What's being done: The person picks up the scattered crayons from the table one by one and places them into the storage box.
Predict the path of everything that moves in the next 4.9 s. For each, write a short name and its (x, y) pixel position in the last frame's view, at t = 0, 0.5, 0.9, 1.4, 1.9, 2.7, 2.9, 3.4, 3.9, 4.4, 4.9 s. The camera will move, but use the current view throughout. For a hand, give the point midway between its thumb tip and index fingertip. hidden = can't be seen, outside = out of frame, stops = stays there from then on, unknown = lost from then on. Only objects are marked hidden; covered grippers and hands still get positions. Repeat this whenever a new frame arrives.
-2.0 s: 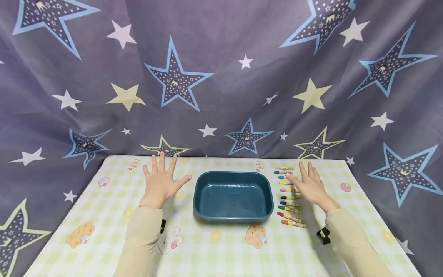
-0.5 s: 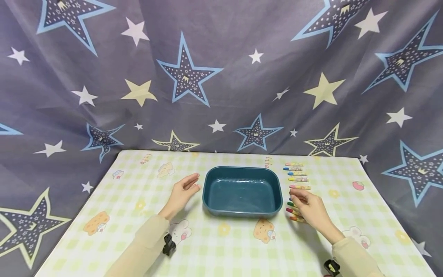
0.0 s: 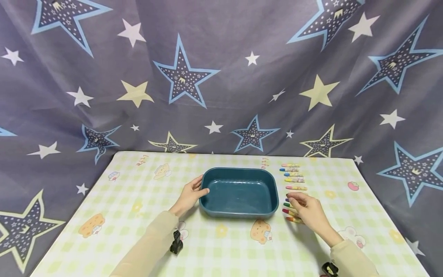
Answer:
peach crayon: (291, 165) (291, 165) (291, 165) (291, 165) (291, 165) (290, 163) (289, 161) (286, 155) (275, 156) (254, 163) (237, 173)
right hand: (282, 196) (281, 190) (292, 168) (294, 160) (286, 162) (287, 163) (287, 161) (284, 156) (272, 157) (251, 163) (235, 173)

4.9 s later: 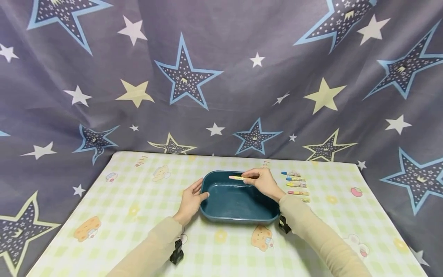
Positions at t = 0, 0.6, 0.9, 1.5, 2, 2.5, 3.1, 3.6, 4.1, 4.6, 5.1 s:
peach crayon: (238, 178) (238, 185) stops
dark blue crayon: (291, 174) (291, 174) (291, 174) (291, 174) (291, 174) (291, 174) (291, 174) (290, 173) (290, 173) (292, 172) (286, 165)
right hand: (237, 177) (237, 183) (238, 186) (236, 186) (237, 183) (246, 168) (281, 165) (286, 170) (286, 172) (288, 170) (282, 164)

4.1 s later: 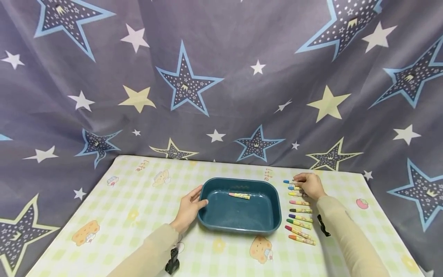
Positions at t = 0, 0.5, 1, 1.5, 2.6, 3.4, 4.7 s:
dark blue crayon: (292, 182) (294, 181) (288, 174) (275, 168) (240, 190) (237, 199) (239, 197)
right hand: (288, 180) (290, 178) (284, 172) (270, 166) (236, 188) (232, 196) (235, 194)

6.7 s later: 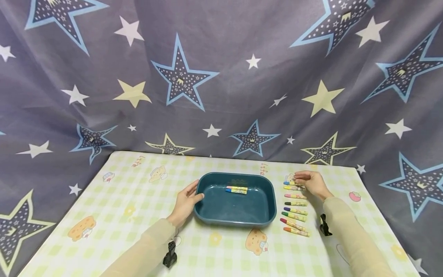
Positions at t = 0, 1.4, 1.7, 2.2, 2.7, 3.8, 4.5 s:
light blue crayon: (292, 183) (292, 182) (291, 178) (284, 171) (258, 171) (234, 190) (234, 195)
right hand: (288, 176) (288, 180) (287, 177) (279, 170) (255, 169) (231, 188) (232, 193)

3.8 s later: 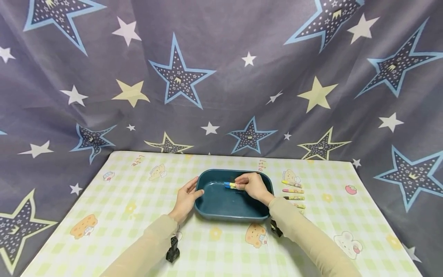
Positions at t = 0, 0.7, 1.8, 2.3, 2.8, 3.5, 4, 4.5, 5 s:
right hand: (230, 184) (231, 189) (228, 184) (235, 177) (268, 169) (283, 177) (284, 181) stops

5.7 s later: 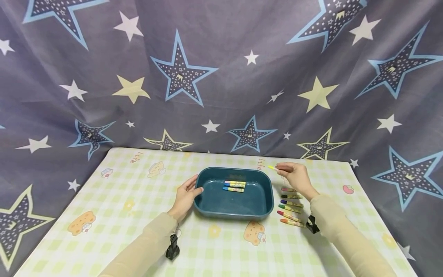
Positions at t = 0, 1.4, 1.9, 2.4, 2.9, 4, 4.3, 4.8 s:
yellow crayon: (277, 169) (234, 187) (233, 191) stops
right hand: (270, 167) (228, 185) (227, 188) (227, 189) (226, 186) (275, 176) (281, 183) (283, 187)

